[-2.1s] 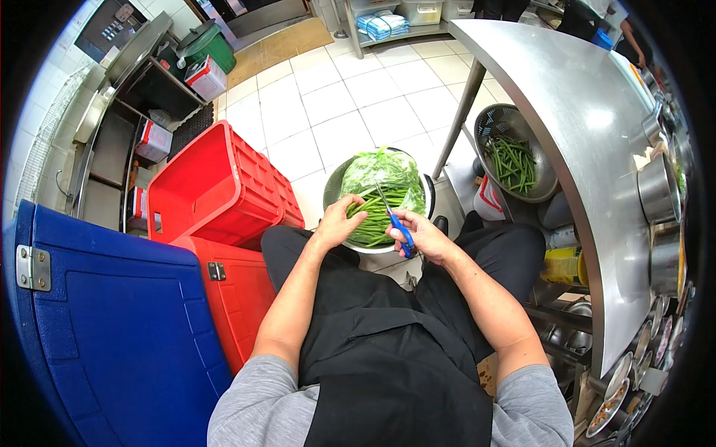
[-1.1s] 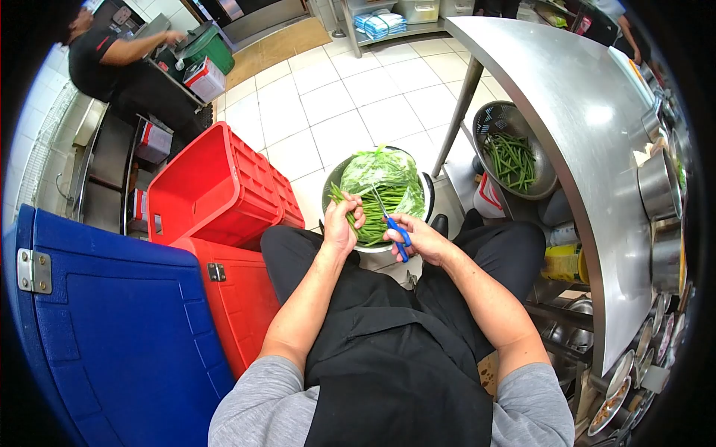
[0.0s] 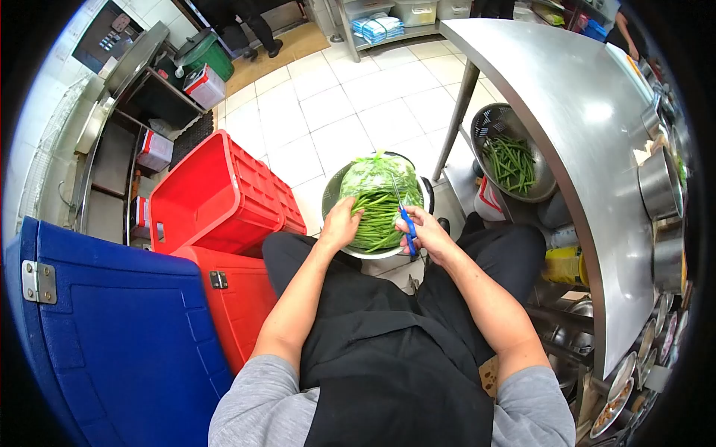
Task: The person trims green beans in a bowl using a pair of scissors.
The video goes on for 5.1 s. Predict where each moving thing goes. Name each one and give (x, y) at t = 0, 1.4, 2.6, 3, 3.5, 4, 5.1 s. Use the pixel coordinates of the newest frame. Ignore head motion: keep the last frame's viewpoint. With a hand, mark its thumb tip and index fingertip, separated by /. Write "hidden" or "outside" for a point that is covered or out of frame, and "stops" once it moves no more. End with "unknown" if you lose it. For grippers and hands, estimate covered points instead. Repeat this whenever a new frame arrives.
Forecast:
blue-handled scissors: (405, 217) (390, 227) (407, 218) (409, 216) (404, 221) (395, 227) (395, 229)
left hand: (360, 211)/(355, 204) (355, 208)/(350, 205) (383, 207)/(384, 194) (368, 217)/(362, 206) (352, 224)/(349, 219) (352, 228)/(349, 219) (366, 217)/(361, 212)
right hand: (398, 221)/(399, 211) (389, 238)/(385, 227) (397, 223)/(401, 213) (400, 220)/(403, 213) (397, 224)/(399, 213) (390, 239)/(390, 225) (388, 237)/(388, 228)

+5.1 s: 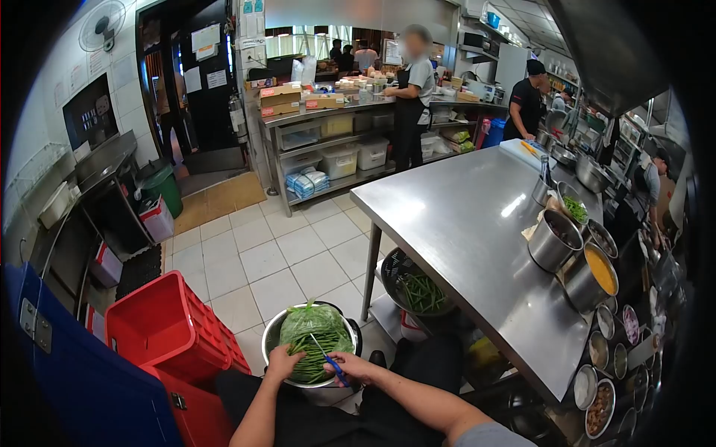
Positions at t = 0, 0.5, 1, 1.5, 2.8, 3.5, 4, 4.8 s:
blue-handled scissors: (329, 360) (327, 360) (327, 358) hidden (323, 362) (324, 351) (313, 351) (319, 352)
bunch of green beans: (291, 353) (283, 349) (285, 348) (286, 347) (277, 351) (284, 364) (284, 363) (276, 362)
left hand: (304, 354)/(299, 350) (299, 343)/(294, 343) (297, 342)/(295, 342) (300, 344)/(297, 343) (287, 347)/(285, 346) (277, 346)/(283, 355) (281, 348)/(286, 356) (281, 357)/(283, 363)

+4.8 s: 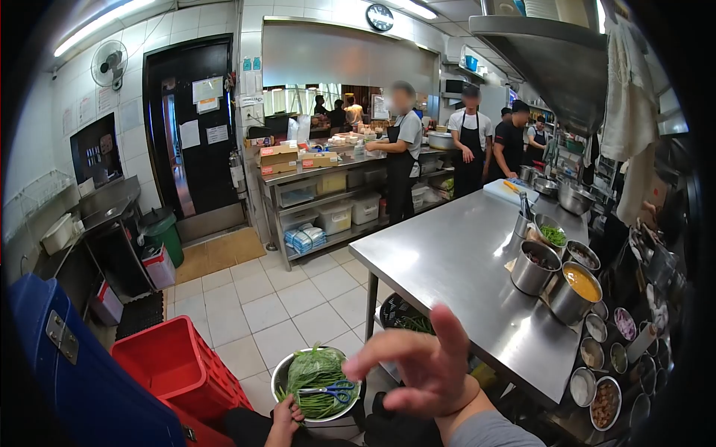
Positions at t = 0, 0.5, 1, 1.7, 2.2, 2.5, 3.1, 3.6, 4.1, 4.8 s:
bunch of green beans: (285, 400) (290, 403) (294, 398) (320, 406) (339, 392) (364, 380) hidden hidden hidden hidden
left hand: (290, 395)/(292, 401) (295, 392)/(296, 398) (303, 394)/(304, 399) (325, 395)/(328, 398) (346, 384)/(349, 386) (371, 368)/(370, 371) (391, 343)/(396, 340) (240, 395)/(233, 395) (242, 394)/(236, 397) (247, 392)/(242, 395)
right hand: (385, 408)/(439, 292) (566, 424)/(574, 413) (393, 405)/(381, 396) (526, 420)/(514, 436) (518, 395)/(510, 406) (518, 394)/(514, 405) (509, 387)/(500, 396) (484, 398)/(474, 410) (323, 410)/(307, 394) (341, 422)/(338, 414)

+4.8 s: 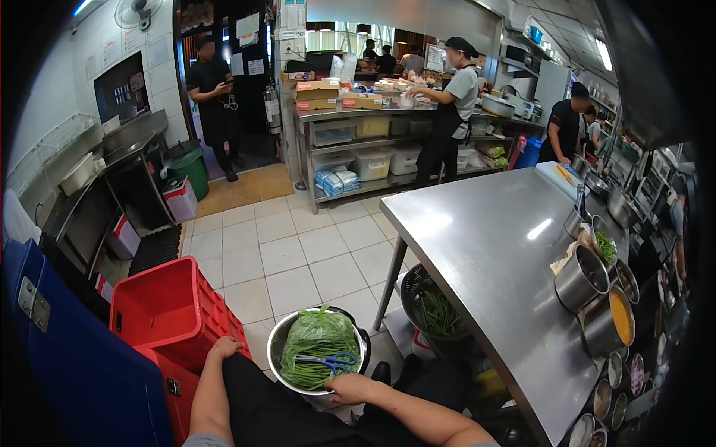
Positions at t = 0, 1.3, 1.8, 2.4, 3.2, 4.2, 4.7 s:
blue-handled scissors: (328, 361) (328, 361) (328, 361) (323, 358) (325, 362) (342, 355) (340, 356)
left hand: (243, 346)/(238, 347) (238, 346)/(235, 344) (224, 354)/(232, 356) (220, 351)/(227, 354) (307, 372)/(308, 369) (306, 346)/(308, 343) (297, 361)/(292, 355)
right hand: (332, 401)/(331, 391) (333, 403)/(330, 391) (334, 398)/(334, 387) (340, 369)/(337, 360) (341, 368)/(339, 358) (347, 362)/(340, 350) (340, 364)/(343, 348)

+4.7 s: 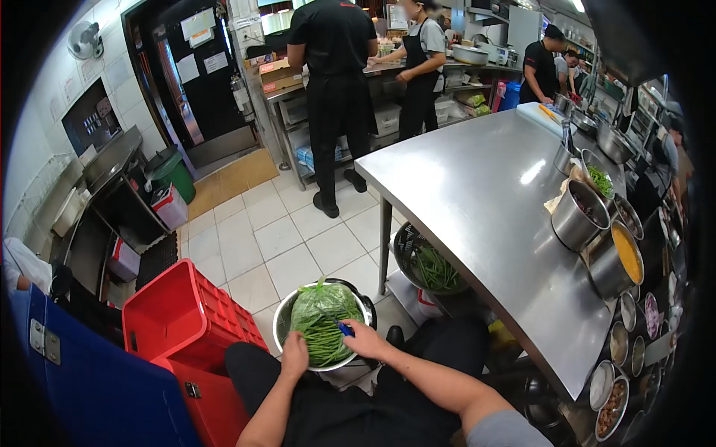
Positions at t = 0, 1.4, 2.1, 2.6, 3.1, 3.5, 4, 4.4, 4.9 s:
blue-handled scissors: (342, 327) (349, 309) (368, 320) (343, 340) (354, 321) (347, 328) (348, 337) (342, 349) (340, 350)
left hand: (303, 340)/(298, 334) (326, 306)/(319, 304) (321, 299)/(317, 298) (310, 338)/(314, 333) (293, 319)/(293, 313) (317, 332)/(319, 329) (301, 337)/(301, 333) (314, 341)/(315, 336) (317, 345)/(317, 340)
right hand: (344, 336)/(345, 319) (356, 312)/(355, 308) (369, 325)/(372, 320) (349, 341)/(342, 333) (359, 325)/(355, 325) (352, 343)/(343, 326) (355, 348)/(352, 334) (340, 358)/(343, 350) (338, 358)/(339, 350)

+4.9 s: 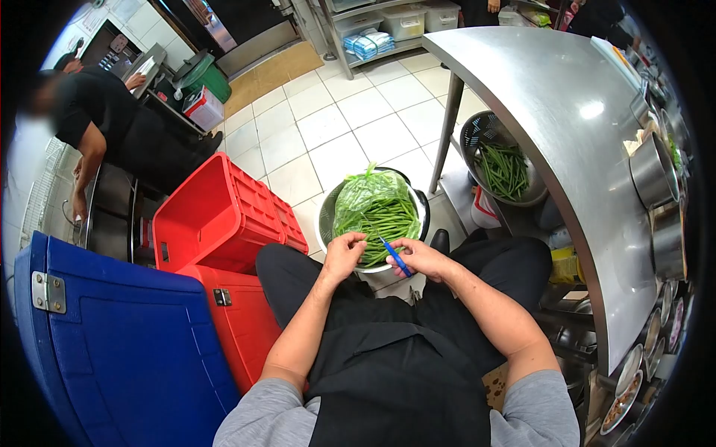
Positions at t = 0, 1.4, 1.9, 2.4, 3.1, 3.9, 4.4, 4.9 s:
blue-handled scissors: (390, 250) (394, 237) (395, 238) (397, 235) (390, 246) (387, 238) (387, 242) (404, 229)
few green beans: hidden hidden hidden hidden (364, 227) (346, 229) (346, 234) (350, 229)
left hand: (364, 242)/(364, 237) (369, 224)/(371, 221) (356, 216)/(354, 210) (362, 208)/(361, 207) (369, 232)/(371, 233) (333, 217)/(340, 216) (333, 221)/(339, 221) (385, 224)/(380, 217)
right hand: (388, 260)/(389, 250) (389, 246)/(391, 243) (389, 245)/(393, 240) (391, 241)/(392, 235) (388, 254)/(388, 246) (392, 244)/(386, 246) (387, 251)/(384, 247) (398, 234)/(400, 230)

